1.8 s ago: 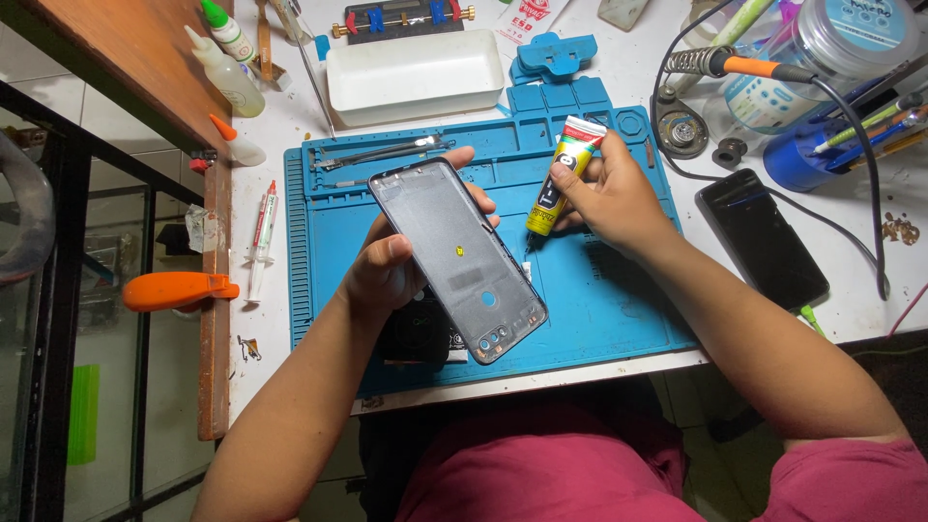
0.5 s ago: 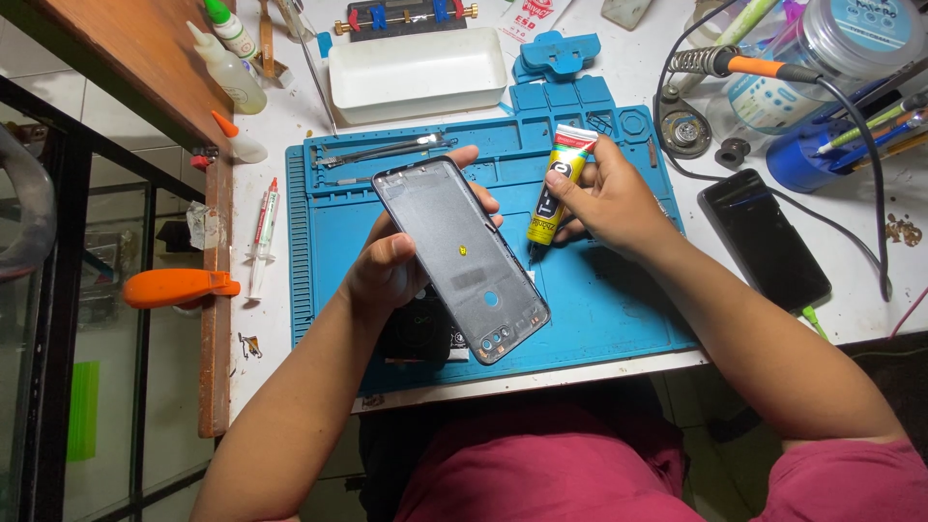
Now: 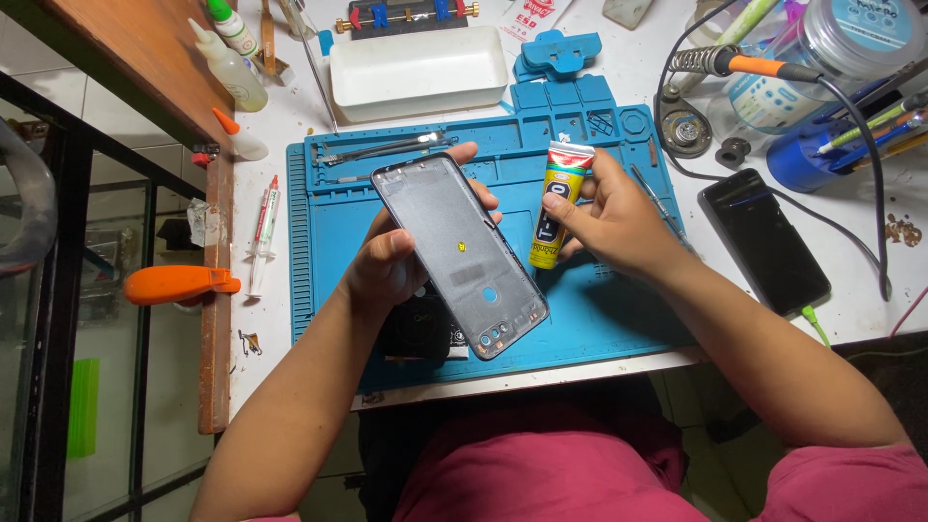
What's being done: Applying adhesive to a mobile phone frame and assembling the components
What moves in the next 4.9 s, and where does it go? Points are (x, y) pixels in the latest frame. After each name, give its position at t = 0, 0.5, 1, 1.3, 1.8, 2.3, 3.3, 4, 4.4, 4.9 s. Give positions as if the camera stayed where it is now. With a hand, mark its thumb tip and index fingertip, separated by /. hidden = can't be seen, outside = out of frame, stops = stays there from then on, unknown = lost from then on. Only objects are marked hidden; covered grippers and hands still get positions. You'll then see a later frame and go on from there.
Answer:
dark phone back housing: (460, 254) (460, 254) (459, 254) (460, 253) (460, 253) (465, 258) (477, 258) (480, 260) (477, 260) (451, 244)
yellow and silver glue tube: (558, 207) (561, 219) (568, 230) (569, 245) (563, 263) (576, 231) (556, 238) stops
left hand: (404, 250)/(466, 148) (404, 248)/(465, 147) (402, 249)/(465, 148) (402, 247)/(466, 147) (402, 249)/(466, 147) (408, 256)/(467, 148) (427, 245)/(478, 159) (433, 247)/(480, 162) (425, 243)/(481, 161) (393, 227)/(453, 142)
right hand: (547, 203)/(553, 167) (551, 218)/(554, 176) (563, 232)/(569, 187) (565, 250)/(570, 208) (564, 292)/(546, 237) (579, 245)/(575, 194) (523, 236)/(507, 234) (524, 232)/(531, 241) (529, 224)/(514, 216) (551, 187)/(541, 180)

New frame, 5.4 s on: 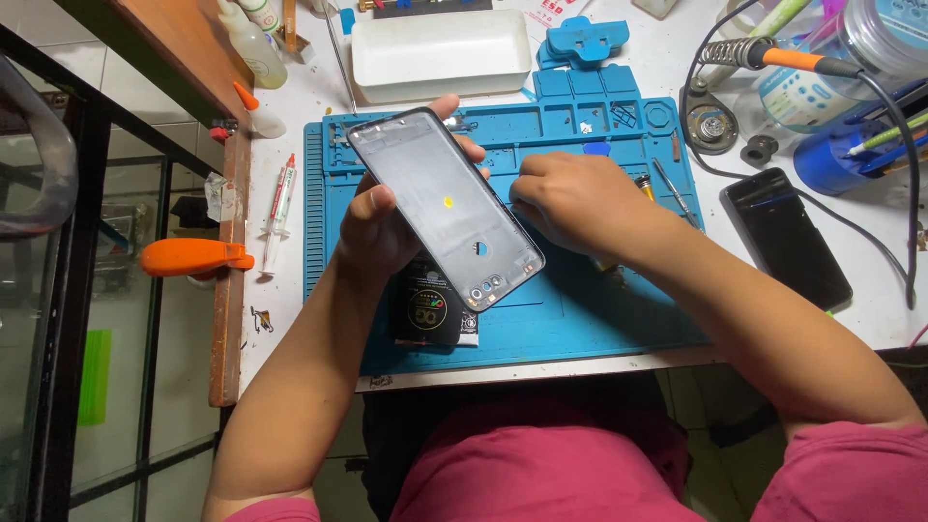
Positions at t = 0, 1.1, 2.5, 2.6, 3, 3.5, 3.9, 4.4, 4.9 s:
dark phone back housing: (447, 207) (475, 206) (502, 208) (502, 209) (503, 209) (505, 209) stops
left hand: (389, 192)/(450, 103) (431, 209)/(450, 117) (478, 240)/(463, 136) (481, 241)/(463, 135) (481, 239)/(466, 136) (487, 243)/(468, 138) (493, 247)/(469, 139) (500, 255)/(476, 142) (499, 254)/(476, 140)
right hand: (518, 205)/(532, 205) (548, 166)/(549, 172) (558, 197)/(545, 185) (557, 198)/(545, 185) (557, 193)/(549, 187) stops

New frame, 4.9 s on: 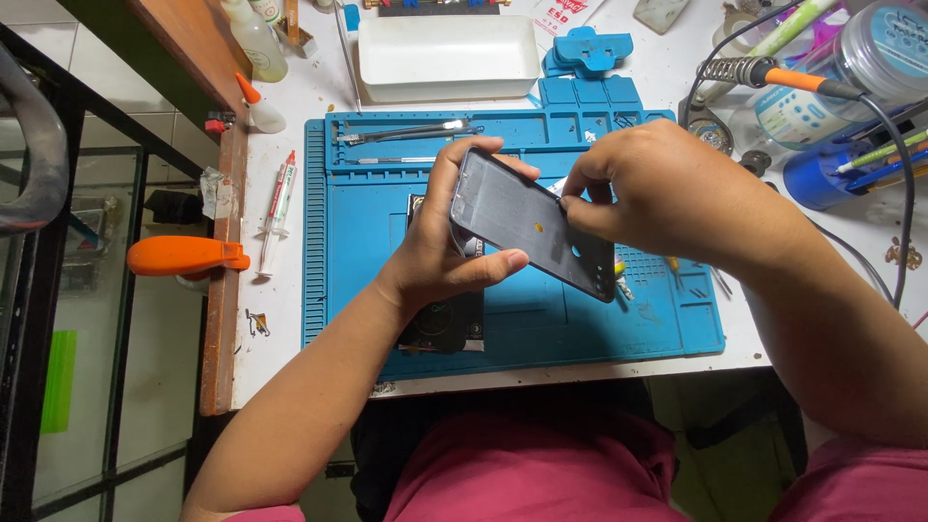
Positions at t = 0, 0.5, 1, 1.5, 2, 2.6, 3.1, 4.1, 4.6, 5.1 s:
dark phone back housing: (532, 223) (533, 227) (529, 225) (524, 222) (521, 228) (516, 236) (517, 235) (517, 242) (511, 238) (500, 255)
left hand: (521, 263)/(500, 147) (522, 265)/(502, 149) (514, 256)/(498, 147) (498, 233)/(498, 142) (491, 227)/(501, 145) (486, 221)/(506, 149) (486, 221)/(506, 148) (486, 216)/(517, 156) (478, 211)/(512, 150) (460, 212)/(525, 160)
right hand: (569, 205)/(567, 196) (570, 211)/(575, 209) (567, 211)/(580, 210) (584, 188)/(559, 184) (576, 214)/(565, 208) (585, 228)/(561, 222) (612, 217)/(578, 214) (571, 257)/(580, 238) (605, 223)/(571, 221) (577, 225)/(576, 221)

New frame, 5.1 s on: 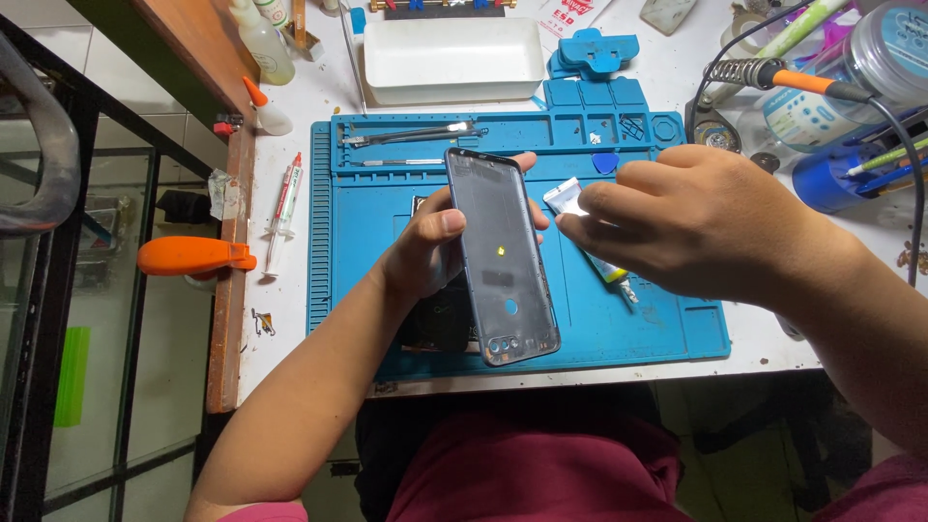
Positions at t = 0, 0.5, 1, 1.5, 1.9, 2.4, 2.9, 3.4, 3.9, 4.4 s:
dark phone back housing: (502, 257) (493, 245) (477, 205) (474, 200) (467, 195) (444, 184) (424, 174) (413, 178) (463, 212) (526, 265)
phone body with printed screen film: (441, 293) (441, 293) (441, 293) (441, 293) (441, 293) (441, 293) (439, 296) (444, 306) (579, 282) (623, 241)
left hand: (461, 215)/(528, 162) (444, 206)/(513, 143) (419, 183)/(465, 106) (417, 177)/(458, 100) (409, 174)/(454, 97) (378, 167)/(429, 82) (352, 160)/(406, 71) (334, 154)/(418, 77) (406, 172)/(490, 124) (474, 218)/(549, 179)
right hand: (580, 227)/(578, 223) (615, 192)/(649, 200) (601, 199)/(610, 175) (622, 193)/(598, 205) (610, 202)/(629, 206) (537, 284)/(545, 265) (411, 288)/(387, 258) (417, 288)/(412, 269) (594, 278)/(557, 243) (617, 239)/(606, 217)

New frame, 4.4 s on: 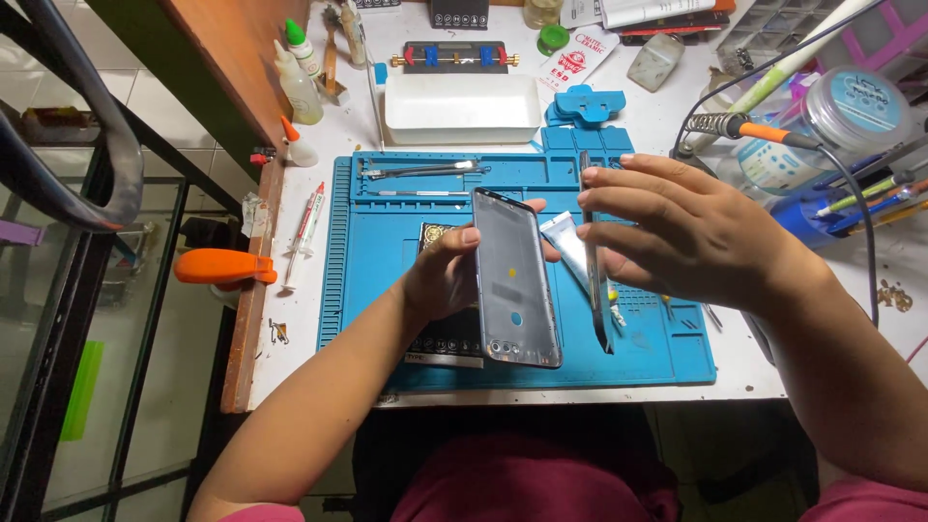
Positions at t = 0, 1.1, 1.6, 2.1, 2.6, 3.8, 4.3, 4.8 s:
dark phone back housing: (516, 280) (489, 293) (488, 290) (490, 290) (490, 296) (493, 303) stops
phone body with printed screen film: (596, 255) (505, 291) (502, 289) (504, 287) (502, 294) (505, 300) stops
left hand: (471, 235)/(539, 207) (470, 244)/(534, 245) (474, 243)/(533, 253) (477, 247)/(521, 249) (477, 250)/(520, 250) (481, 257)/(527, 241) (485, 257)/(529, 237) (481, 259)/(531, 229)
right hand: (595, 257)/(581, 234) (524, 260)/(471, 240) (531, 261)/(472, 246) (512, 283)/(478, 252) (519, 289)/(479, 258) (511, 286)/(493, 276) (516, 288)/(487, 283) (521, 305)/(470, 290)

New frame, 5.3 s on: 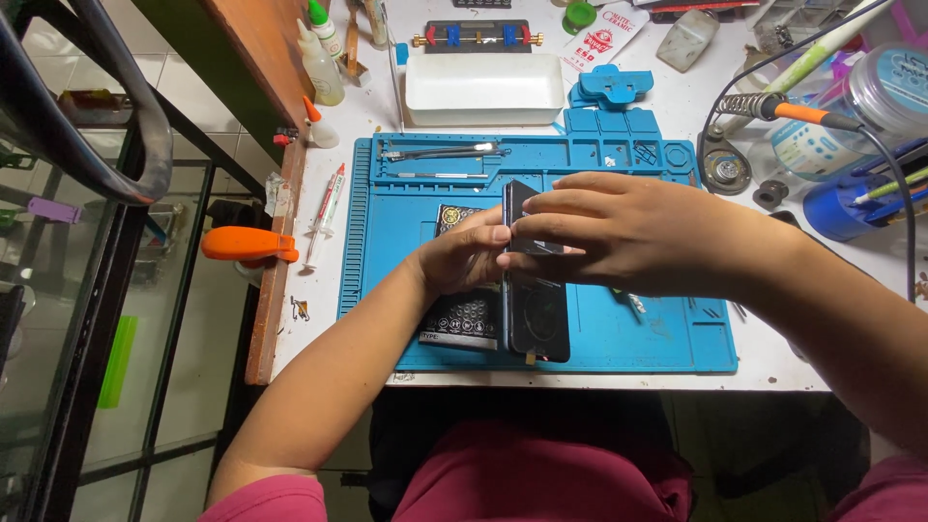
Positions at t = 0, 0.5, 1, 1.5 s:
dark phone back housing: (528, 276) (539, 254) (549, 242) (563, 248)
phone body with printed screen film: (536, 273) (544, 250) (554, 239) (568, 245)
left hand: (509, 235)/(549, 217) (511, 228)/(538, 172) (519, 238)/(528, 163) (535, 255)/(541, 175)
right hand: (571, 253)/(514, 269) (606, 290)/(580, 226) (586, 319)/(591, 235) (606, 324)/(602, 240)

